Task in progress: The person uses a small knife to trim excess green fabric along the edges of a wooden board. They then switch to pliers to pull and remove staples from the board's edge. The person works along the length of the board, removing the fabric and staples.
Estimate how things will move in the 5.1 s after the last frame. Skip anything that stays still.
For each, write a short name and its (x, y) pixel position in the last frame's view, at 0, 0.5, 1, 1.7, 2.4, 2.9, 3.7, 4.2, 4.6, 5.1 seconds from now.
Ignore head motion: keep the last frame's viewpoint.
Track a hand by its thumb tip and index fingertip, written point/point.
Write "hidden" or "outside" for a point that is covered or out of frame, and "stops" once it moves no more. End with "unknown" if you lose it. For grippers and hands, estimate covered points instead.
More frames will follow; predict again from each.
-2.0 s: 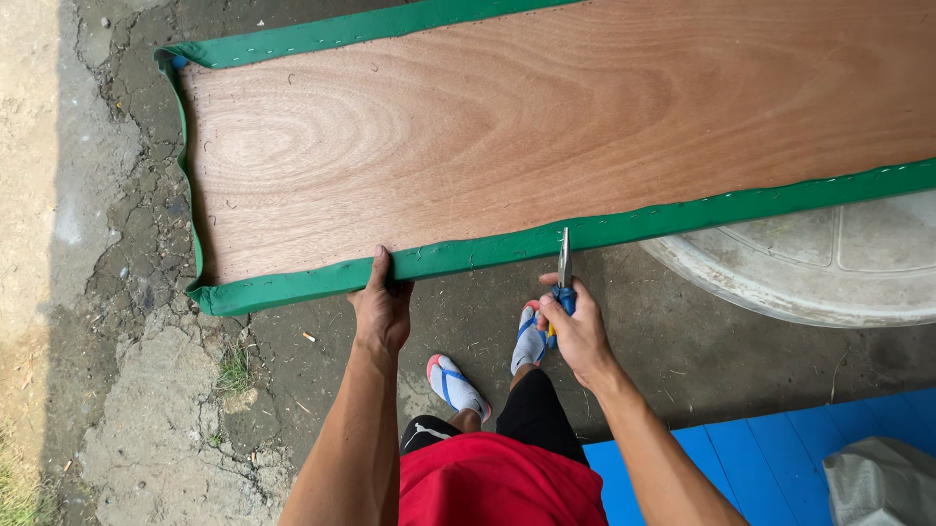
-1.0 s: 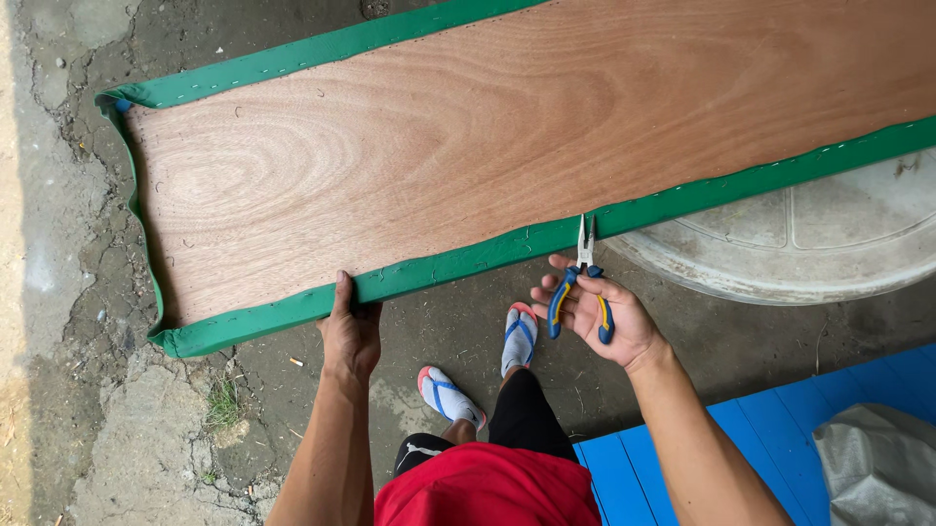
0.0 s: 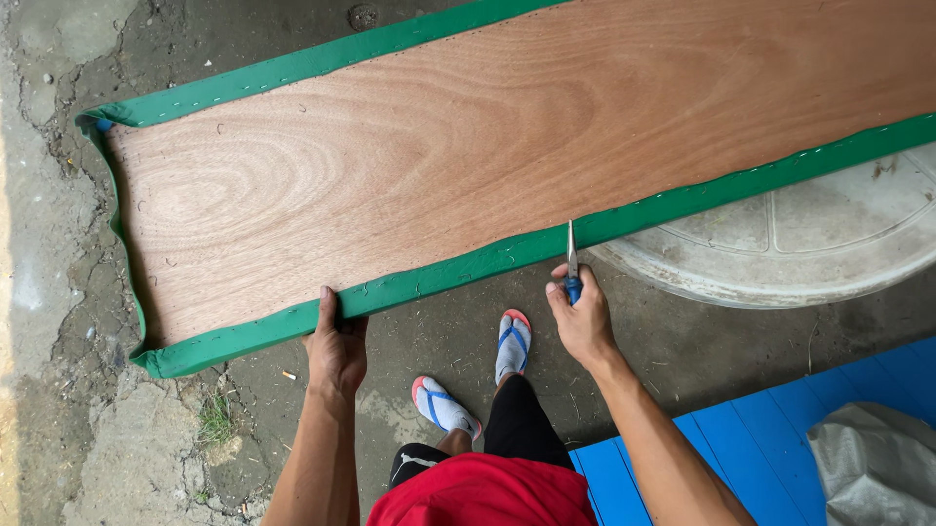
blue and yellow needle-nose pliers: (573, 278) (612, 266) (603, 265) (631, 258) (538, 332) (567, 310) (499, 252) (498, 264) stops
left hand: (329, 289)/(313, 293) (329, 291)/(311, 293) (327, 294)/(315, 292) (328, 294)/(322, 289) (320, 298)/(328, 297) (489, 274)/(479, 258) (485, 282)/(471, 274) (486, 281)/(482, 272) (488, 283)/(486, 276) (487, 290)/(480, 280)
right hand: (551, 284)/(555, 274) (620, 261)/(580, 255) (590, 262)/(579, 268) (626, 259)/(594, 254) (533, 345)/(519, 331) (565, 329)/(562, 311) (506, 274)/(499, 247) (511, 280)/(508, 262) (511, 280)/(514, 274) (503, 284)/(507, 274)

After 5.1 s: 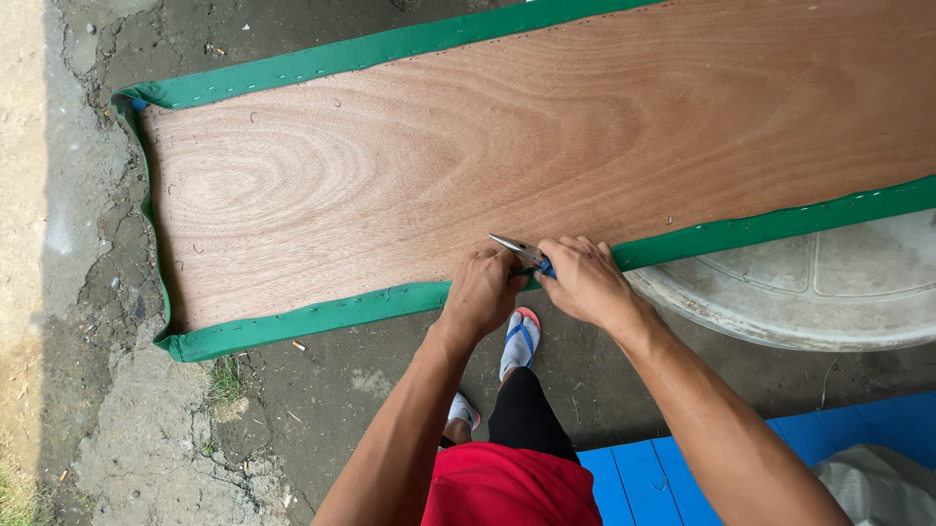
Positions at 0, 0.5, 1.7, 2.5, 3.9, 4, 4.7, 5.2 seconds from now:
blue and yellow needle-nose pliers: (537, 260) (538, 263) (558, 305) (428, 351) (381, 350) (378, 348) (396, 351) (385, 356)
left hand: (523, 282)/(517, 270) (525, 282)/(525, 272) (510, 335)/(525, 282) (308, 346)/(316, 353) (275, 329)/(260, 339) (276, 329)/(261, 339) (291, 329)/(277, 339) (287, 326)/(272, 336)
right hand: (542, 277)/(547, 266) (535, 282)/(553, 277) (561, 302)/(528, 308) (437, 379)/(408, 342) (375, 372)/(367, 348) (372, 368)/(361, 350) (388, 369)/(372, 354) (383, 381)/(371, 349)

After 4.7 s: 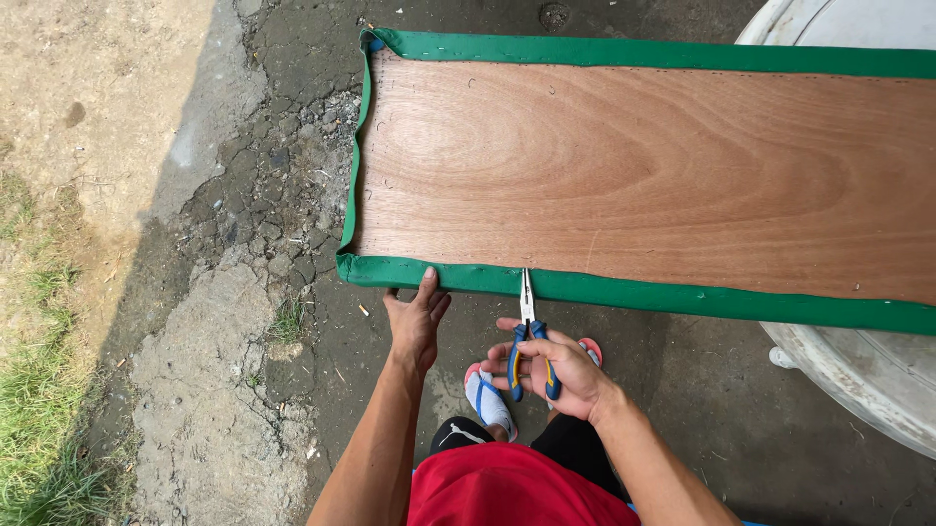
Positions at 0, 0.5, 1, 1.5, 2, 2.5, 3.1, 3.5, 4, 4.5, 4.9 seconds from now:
blue and yellow needle-nose pliers: (529, 327) (512, 328) (515, 321) (477, 319) (500, 313) (488, 324) (474, 332) (457, 297) (430, 313) (425, 306) (424, 316)
left hand: (431, 272)/(397, 278) (432, 269)/(395, 273) (431, 269)/(399, 275) (430, 267)/(396, 274) (433, 267)/(399, 271) (384, 251)/(362, 254) (380, 251)/(372, 252) stops
right hand: (522, 341)/(500, 323) (507, 351)/(496, 318) (496, 326)/(488, 322) (470, 330)/(453, 316) (488, 326)/(488, 312) (478, 341)/(465, 312) (466, 348)/(447, 325) (440, 304)/(440, 302) (419, 319)/(398, 314) (403, 317)/(407, 307) (414, 325)/(398, 311)

